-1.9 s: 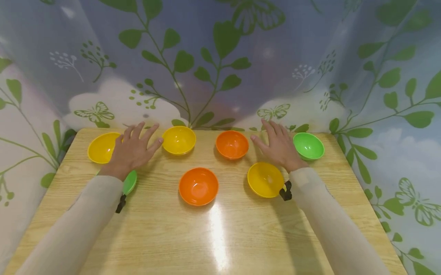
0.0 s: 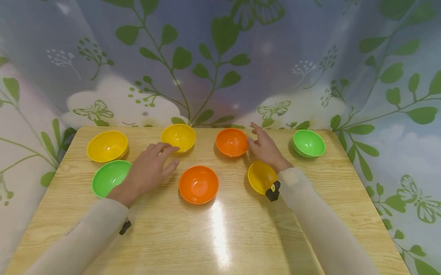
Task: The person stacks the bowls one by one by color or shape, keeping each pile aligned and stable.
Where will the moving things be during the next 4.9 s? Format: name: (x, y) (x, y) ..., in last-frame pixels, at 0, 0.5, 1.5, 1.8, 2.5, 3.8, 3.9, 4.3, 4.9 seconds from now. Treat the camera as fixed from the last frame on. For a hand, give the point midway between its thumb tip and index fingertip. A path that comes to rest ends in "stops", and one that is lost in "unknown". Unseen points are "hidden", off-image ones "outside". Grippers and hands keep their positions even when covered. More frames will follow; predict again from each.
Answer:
left hand: (181, 154) (183, 158) (190, 168) stops
right hand: (248, 131) (246, 133) (244, 134) (243, 135) (242, 136) (242, 134) (242, 134) (241, 135) (239, 139)

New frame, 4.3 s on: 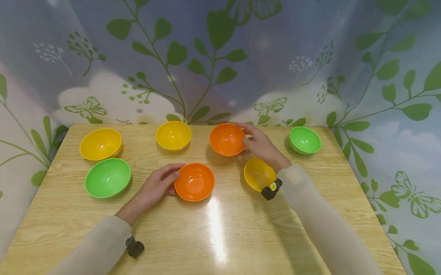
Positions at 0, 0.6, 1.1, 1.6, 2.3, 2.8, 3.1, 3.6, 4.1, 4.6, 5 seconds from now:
orange plastic bowl: (227, 140) (224, 145) (220, 150) (215, 156) (208, 163) (205, 165) (204, 165) (200, 171) (198, 176) (196, 178) (195, 179)
right hand: (238, 132) (235, 136) (230, 140) (225, 145) (219, 151) (216, 152) (216, 153) (211, 157) (209, 160) (207, 164) (206, 165)

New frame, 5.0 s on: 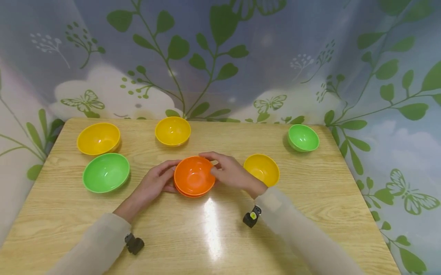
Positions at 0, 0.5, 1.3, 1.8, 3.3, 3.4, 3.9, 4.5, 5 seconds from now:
orange plastic bowl: (192, 196) (192, 196) (194, 195) (198, 194) stops
right hand: (206, 161) (205, 163) (206, 162) (209, 159) (251, 142) (252, 143) (257, 147) (260, 153) (260, 156)

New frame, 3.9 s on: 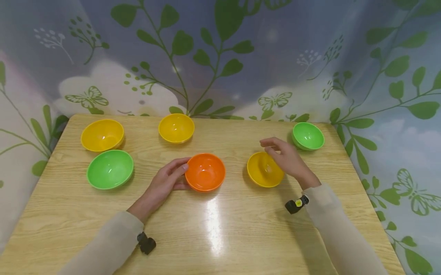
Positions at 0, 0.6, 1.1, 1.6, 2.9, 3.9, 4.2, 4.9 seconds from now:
yellow plastic bowl: (265, 170) (265, 170) (265, 170) (263, 171) (252, 163) (243, 155) (238, 155) (233, 154)
right hand: (261, 145) (264, 151) (263, 155) (264, 156) (259, 153) (251, 146) (247, 146) (241, 144)

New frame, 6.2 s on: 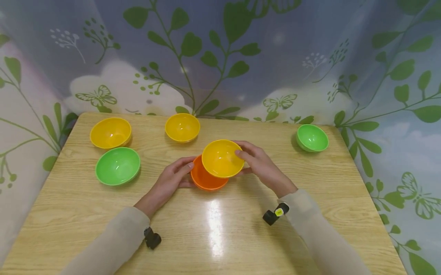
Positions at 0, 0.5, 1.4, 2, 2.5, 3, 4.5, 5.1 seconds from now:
yellow plastic bowl: (223, 159) (220, 162) (214, 165) (212, 167) stops
right hand: (232, 147) (229, 149) (225, 155) (224, 157) (222, 157) (222, 152) stops

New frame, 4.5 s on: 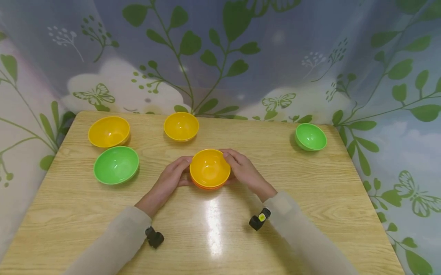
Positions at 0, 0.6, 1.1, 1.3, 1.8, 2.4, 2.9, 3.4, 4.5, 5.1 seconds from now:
left hand: (194, 158) (195, 157) (187, 151) (183, 149) (174, 142) (169, 136) (171, 132) (171, 127) (168, 126) (167, 126)

